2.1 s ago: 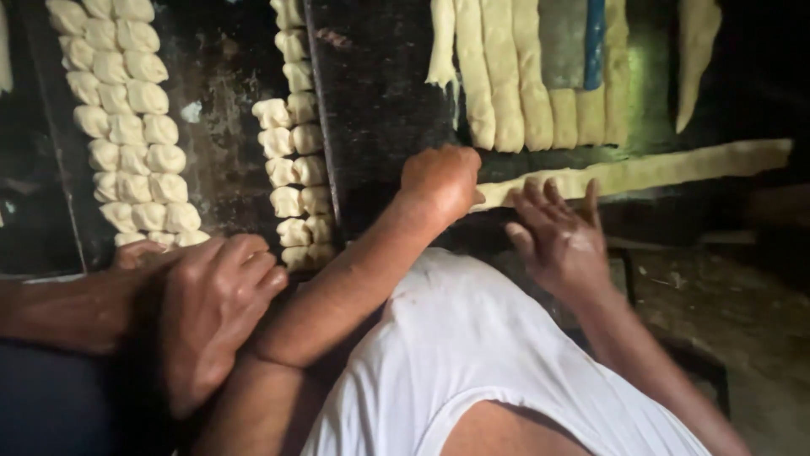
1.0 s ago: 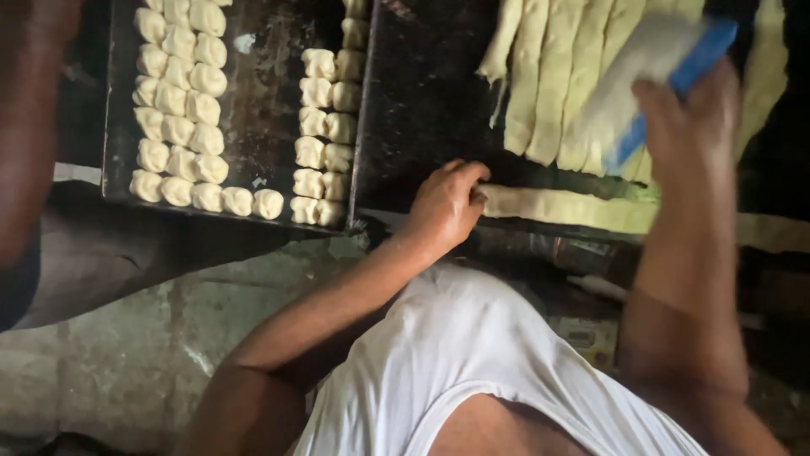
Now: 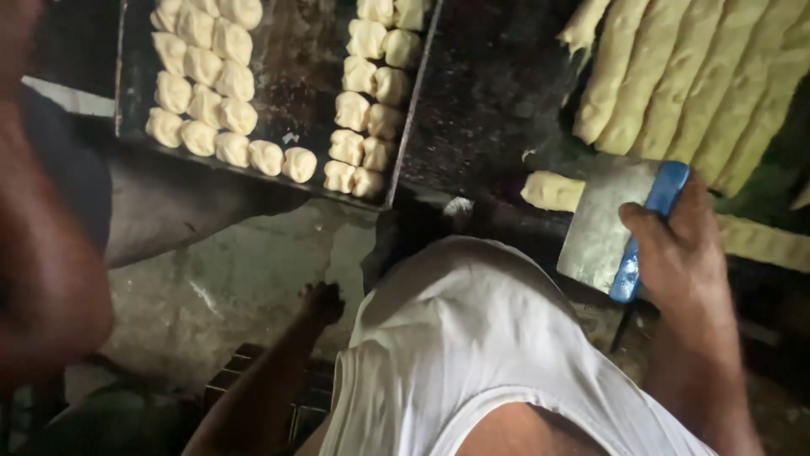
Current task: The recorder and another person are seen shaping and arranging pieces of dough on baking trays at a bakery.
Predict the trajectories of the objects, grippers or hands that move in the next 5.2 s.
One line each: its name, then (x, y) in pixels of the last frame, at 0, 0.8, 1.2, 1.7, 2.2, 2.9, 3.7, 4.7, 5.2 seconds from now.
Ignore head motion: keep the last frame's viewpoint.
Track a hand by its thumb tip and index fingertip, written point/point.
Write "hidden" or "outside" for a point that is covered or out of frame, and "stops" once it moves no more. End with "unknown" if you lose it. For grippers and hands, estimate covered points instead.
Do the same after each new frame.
metal dough scraper with blue handle: (620, 228) (762, 216) outside outside outside outside outside (611, 126) (769, 107)
small dough piece: hidden (558, 159) (558, 159) (558, 159) (559, 167) (500, 118) (470, 98) (549, 194) (469, 219)
left hand: (349, 296)/(337, 284) (527, 165)/(525, 155) (548, 140)/(542, 128) (557, 145)/(555, 123) (556, 161)/(571, 133) (493, 129)/(494, 104) (467, 114)/(471, 84) (544, 204)/(553, 177) (469, 214)/(467, 211)
right hand: (634, 211)/(650, 196) (760, 178)/(792, 170) outside outside outside outside outside (632, 49)/(616, 24) (779, 36)/outside

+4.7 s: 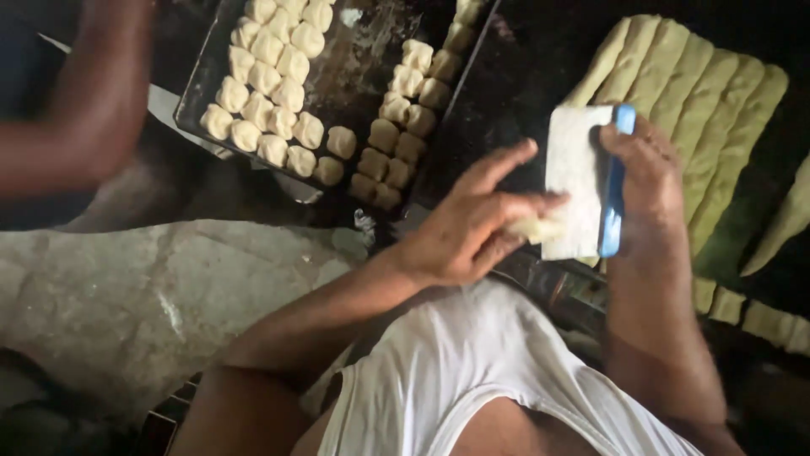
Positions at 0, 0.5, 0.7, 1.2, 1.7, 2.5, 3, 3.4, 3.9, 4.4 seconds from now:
metal dough scraper with blue handle: (587, 181) (705, 198) (706, 186) (711, 151) stops
small dough piece: (534, 228) (452, 260) (473, 222) (508, 213) (555, 198) (573, 179) (493, 177) (387, 114) (448, 49) hidden
left hand: (529, 235)/(540, 212) (453, 255)/(451, 252) (459, 233)/(464, 225) (512, 219)/(514, 206) (553, 184)/(566, 187) (562, 187)/(581, 164) (494, 184)/(478, 156) (396, 132)/(385, 93) (440, 36)/(441, 32) (454, 16)/outside
right hand: (605, 130)/(593, 112) (711, 148)/(724, 121) unknown

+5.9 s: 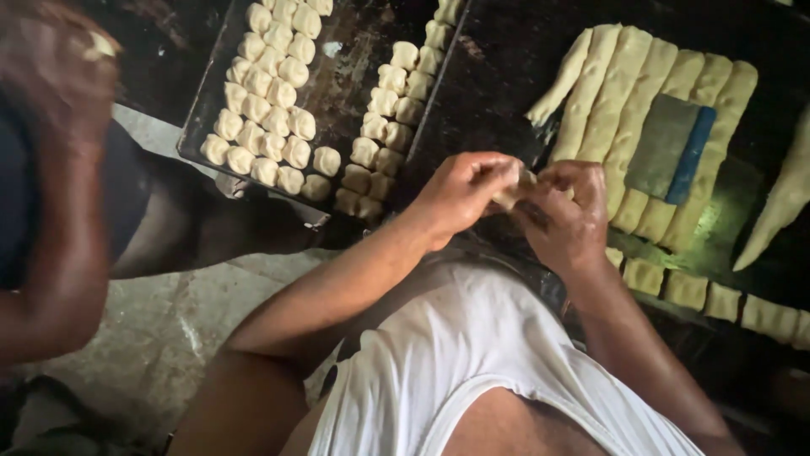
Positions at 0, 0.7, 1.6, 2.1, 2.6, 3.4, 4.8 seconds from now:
small dough piece: (515, 187) (515, 172) (408, 109) (434, 39) hidden hidden hidden
small dough piece: (613, 258) (613, 258) (613, 258) (613, 258) (613, 258) (478, 158) (542, 190)
left hand: (509, 174)/(520, 167) (507, 176)/(521, 164) (399, 108)/(383, 86) (430, 28)/(429, 21) unknown
right hand: (505, 211)/(524, 184) (516, 188)/(528, 163) (447, 6)/(437, 9) (581, 152)/(573, 149) (646, 272)/(654, 271) (551, 122)/(555, 113) (556, 189)/(556, 175)

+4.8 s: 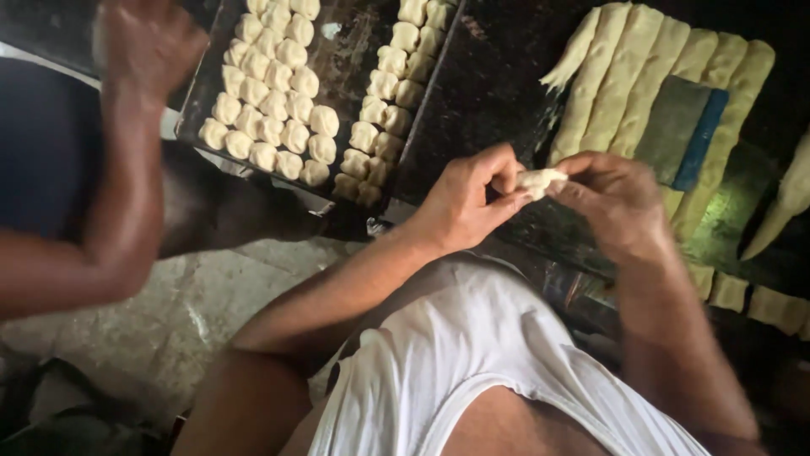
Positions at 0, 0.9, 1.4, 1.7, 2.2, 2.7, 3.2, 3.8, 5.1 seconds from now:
small dough piece: (540, 182) (479, 131) (465, 139) (431, 104) hidden hidden hidden hidden hidden
small dough piece: hidden hidden hidden hidden hidden hidden (604, 269) (394, 173) (459, 170)
left hand: (531, 193)/(513, 178) (479, 132)/(480, 110) (464, 140)/(462, 143) (424, 145)/(386, 85) (343, 174)/(339, 148) (370, 175)/(369, 163) (445, 198)/(450, 185) (406, 185)/(403, 166) (456, 173)/(468, 157)
right hand: (555, 181)/(555, 166) (534, 196)/(528, 160) (476, 142)/(475, 136) (452, 92)/(452, 78) outside (522, 43)/(519, 33) (600, 272)/(618, 255) (527, 91)/(532, 82) (461, 207)/(465, 174)

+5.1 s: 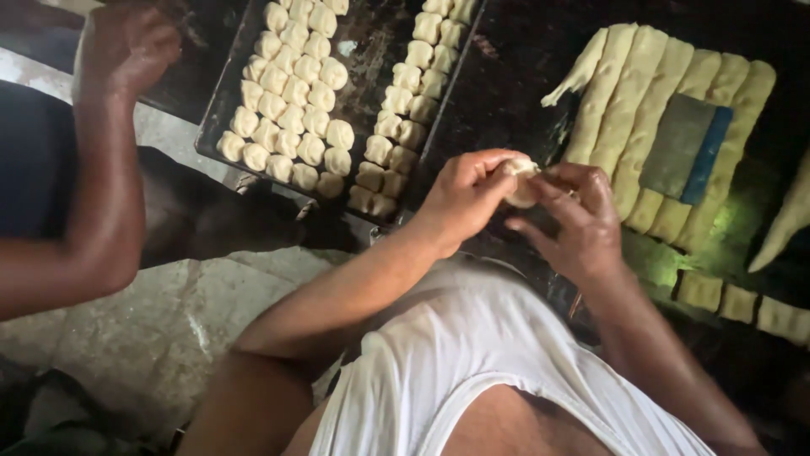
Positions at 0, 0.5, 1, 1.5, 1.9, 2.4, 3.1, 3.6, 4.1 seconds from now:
small dough piece: (520, 179) (547, 182) (514, 178) (455, 176) (449, 177) (412, 218) (319, 186) (374, 151) (381, 145)
left hand: (516, 181)/(527, 166) (536, 193)/(521, 185) (519, 183)/(529, 169) (464, 174)/(470, 155) (471, 176)/(476, 164) (443, 210)/(444, 201) (345, 184)/(346, 175) (379, 151)/(385, 142) (365, 147)/(379, 134)
right hand: (521, 214)/(530, 181) (556, 187)/(553, 171) (513, 215)/(528, 188) (571, 110)/(580, 96) (484, 188)/(490, 162) (442, 200)/(434, 182) (403, 146)/(393, 138) (606, 193)/(599, 187) unknown

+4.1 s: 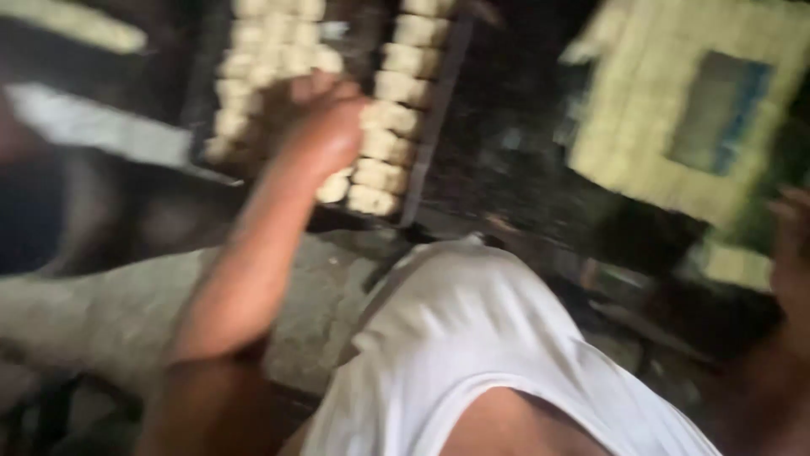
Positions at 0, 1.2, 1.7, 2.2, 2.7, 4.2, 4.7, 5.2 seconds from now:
small dough piece: (370, 117) (370, 103) (351, 112) stops
small dough piece: (737, 265) (707, 218) (518, 191) (455, 134) (492, 152) (471, 149) (446, 142) (403, 157)
left hand: (353, 119)/(368, 104) (368, 104)/(369, 93) (516, 205)/(520, 161) (465, 143)/(471, 126) (507, 166)/(514, 154) (497, 155)/(499, 126) (475, 134)/(477, 113) (441, 144)/(436, 128)

